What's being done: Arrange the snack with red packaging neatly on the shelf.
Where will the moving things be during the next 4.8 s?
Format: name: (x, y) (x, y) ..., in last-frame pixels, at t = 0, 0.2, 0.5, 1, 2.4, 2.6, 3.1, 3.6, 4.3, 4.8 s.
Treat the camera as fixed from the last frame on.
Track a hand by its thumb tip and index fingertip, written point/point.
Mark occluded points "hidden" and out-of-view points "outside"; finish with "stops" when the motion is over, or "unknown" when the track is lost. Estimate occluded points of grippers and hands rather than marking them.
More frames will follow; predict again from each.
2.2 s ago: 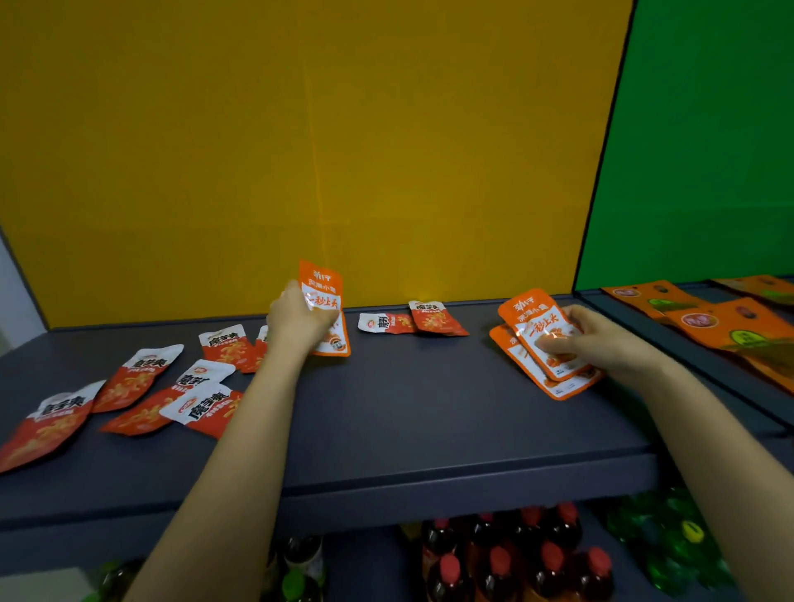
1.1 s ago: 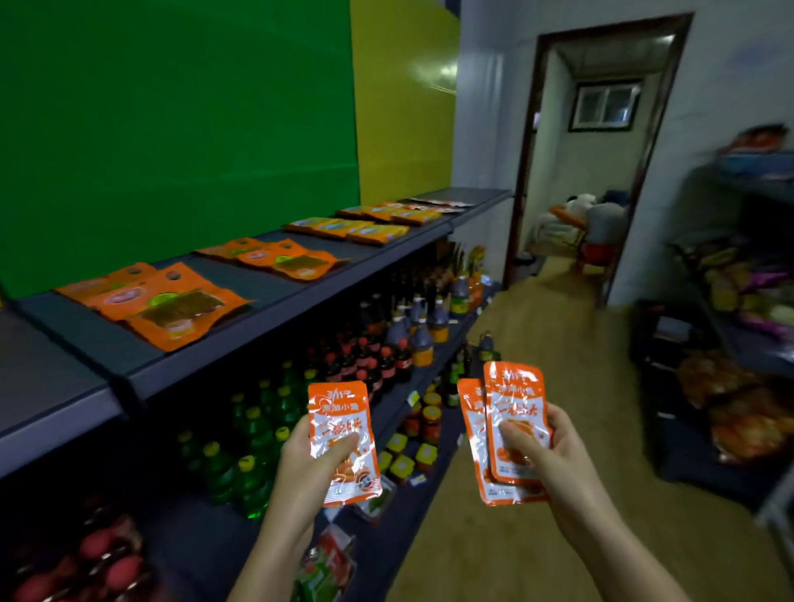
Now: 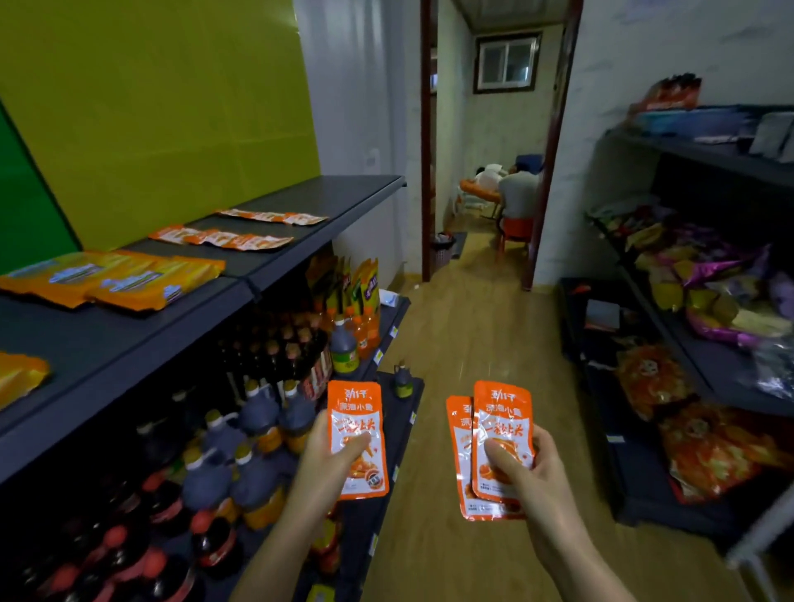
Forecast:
orange fish snack packet: (357, 439) (387, 369) (399, 275) (356, 195) (277, 164) (280, 162) (299, 157) (312, 171) (335, 190) (338, 193)
orange fish snack packet: (502, 438) (490, 355) (459, 259) (379, 198) (270, 198) (272, 199) (276, 194) (281, 188) stops
orange fish snack packet: (464, 457) (461, 374) (436, 280) (360, 212) (270, 180) (274, 179) (296, 172) (296, 202) stops
left hand: (367, 433)/(362, 412) (392, 362)/(387, 348) (400, 270)/(394, 260) (368, 200)/(358, 191) (261, 174)/(250, 168) (264, 174)/(257, 167) (294, 166)/(278, 163) (293, 173)/(287, 175) (319, 191)/(303, 191) (324, 191)/(306, 199)
right hand: (487, 439)/(504, 422) (480, 354)/(490, 343) (450, 260)/(457, 249) (374, 197)/(377, 189) (272, 195)/(272, 193) (273, 196)/(274, 191) (290, 162)/(298, 174) (295, 188)/(299, 200) (296, 191)/(309, 196) (296, 190)/(308, 197)

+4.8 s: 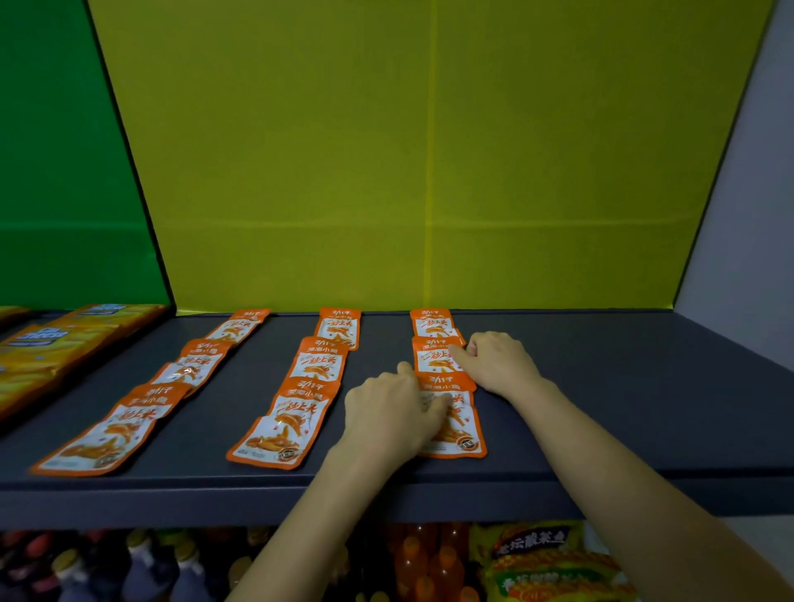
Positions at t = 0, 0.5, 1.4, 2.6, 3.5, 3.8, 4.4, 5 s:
orange fish snack packet: (439, 356) (423, 361) stops
left hand: (450, 384)/(409, 374) (187, 393)/(174, 385) unknown
right hand: (450, 340)/(473, 362) (397, 322)/(388, 320) outside outside outside outside outside outside

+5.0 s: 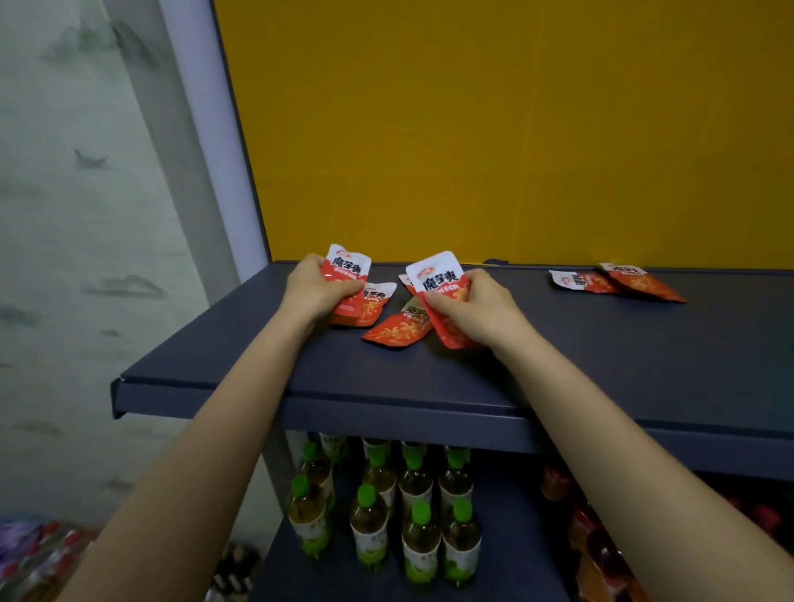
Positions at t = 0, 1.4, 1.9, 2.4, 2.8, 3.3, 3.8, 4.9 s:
red and white snack packet: (443, 298) (515, 291) outside hidden hidden hidden hidden hidden
red and white snack packet: (402, 325) (489, 326) outside hidden hidden hidden hidden hidden
red and white snack packet: (346, 281) (369, 281) (710, 345) outside outside hidden hidden hidden
red and white snack packet: (370, 304) (371, 321) (718, 427) outside outside hidden hidden hidden
left hand: (364, 280)/(333, 266) (385, 275)/(383, 267) (752, 344)/(759, 331) outside unknown
right hand: (424, 287)/(452, 282) (496, 283)/(499, 277) outside unknown

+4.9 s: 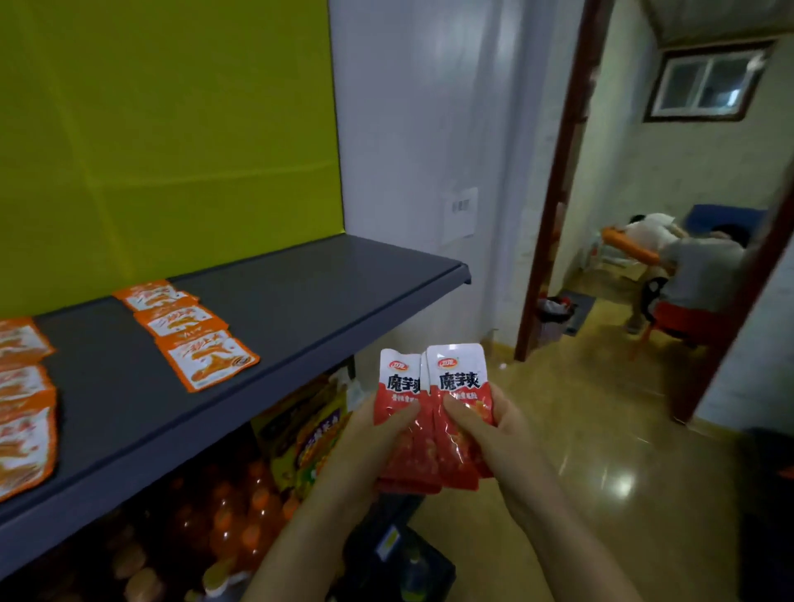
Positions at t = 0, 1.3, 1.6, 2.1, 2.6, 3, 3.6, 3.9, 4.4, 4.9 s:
red and white snack packet: (462, 410) (253, 267) (244, 272) (247, 265) stops
red and white snack packet: (437, 428) (183, 284) (206, 275) (232, 262) (264, 250) (273, 292) (272, 294) (296, 266) stops
red and white snack packet: (404, 416) (151, 284) (180, 275) (207, 261) (218, 249) (220, 263) (244, 269) (277, 268) (309, 273) (320, 306)
red and white snack packet: (409, 484) (210, 316) (232, 307) (253, 295) (259, 280) (258, 293) (276, 303) (249, 265) (255, 267) (268, 265)
left hand: (426, 401)/(422, 384) (174, 277)/(156, 267) (198, 266)/(180, 258) (222, 255)/(209, 245) (213, 238)/(214, 235) (214, 252)/(214, 249) (240, 257)/(239, 255) (275, 261)/(260, 256) (221, 254)/(236, 254) (241, 261)/(247, 255)
right hand: (443, 396)/(443, 382) (245, 262)/(254, 266) (237, 265)/(252, 265) (235, 217)/(240, 245) (264, 238)/(267, 253) (265, 280)/(295, 286) (268, 280)/(292, 284) (278, 235)/(294, 269) (304, 257)/(311, 275) (308, 292)/(328, 302)

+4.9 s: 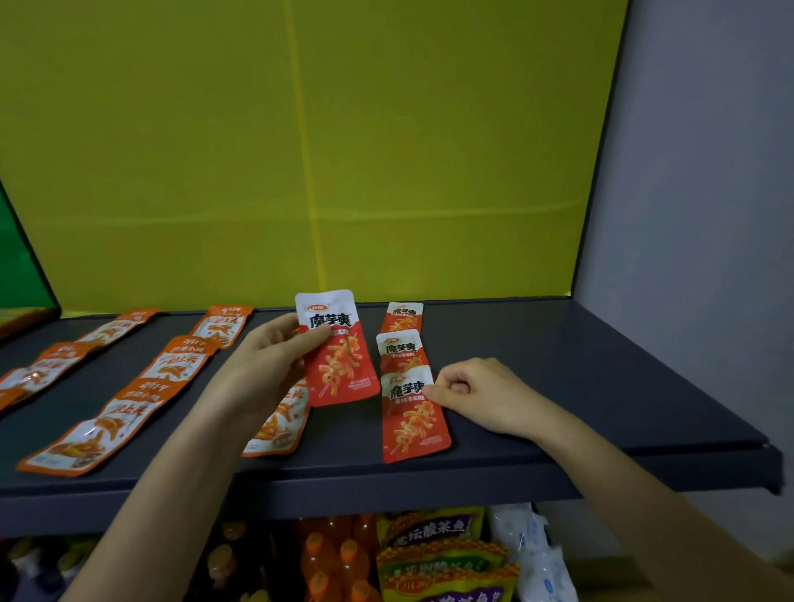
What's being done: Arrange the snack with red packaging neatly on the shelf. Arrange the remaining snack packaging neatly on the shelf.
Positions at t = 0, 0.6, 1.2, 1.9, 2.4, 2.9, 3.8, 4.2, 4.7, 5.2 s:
red and white snack packet: (337, 348) (463, 312) (491, 320) (503, 318) hidden hidden hidden hidden hidden hidden
left hand: (333, 328)/(347, 321) (448, 307)/(440, 303) (478, 315)/(469, 313) (363, 297)/(351, 297) unknown
right hand: (418, 384)/(441, 408) (518, 365)/(518, 378) (581, 364)/(585, 374) (514, 350)/(510, 356) outside unknown

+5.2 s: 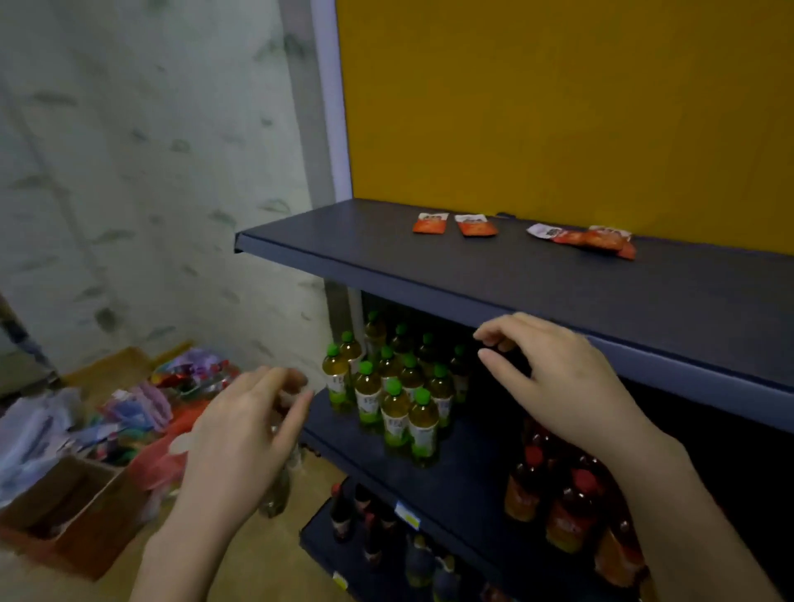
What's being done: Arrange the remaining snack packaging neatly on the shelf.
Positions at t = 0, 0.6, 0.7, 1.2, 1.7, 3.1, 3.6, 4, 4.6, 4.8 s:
red and white snack packet: (431, 223) (431, 223) (435, 221) (441, 226) (461, 219) (573, 193) outside hidden hidden hidden
red and white snack packet: (475, 225) (475, 225) (475, 225) (475, 225) (475, 225) (573, 220) outside hidden hidden hidden
pair of red and white snack packets: (609, 241) (609, 241) (617, 242) (623, 246) (631, 217) outside hidden hidden hidden hidden
red and white snack packet: (556, 233) (556, 233) (556, 233) (556, 233) (556, 233) (680, 256) hidden hidden hidden hidden
left hand: (312, 399)/(305, 398) (423, 219)/(405, 221) (437, 210)/(412, 212) (454, 221)/(425, 216) (473, 213)/(465, 211) (572, 184)/(577, 162) outside unknown
right hand: (478, 350)/(467, 333) (576, 211)/(587, 215) (603, 207)/(625, 218) (589, 233)/(633, 244) (598, 210)/(606, 205) (712, 232)/(724, 222) unknown

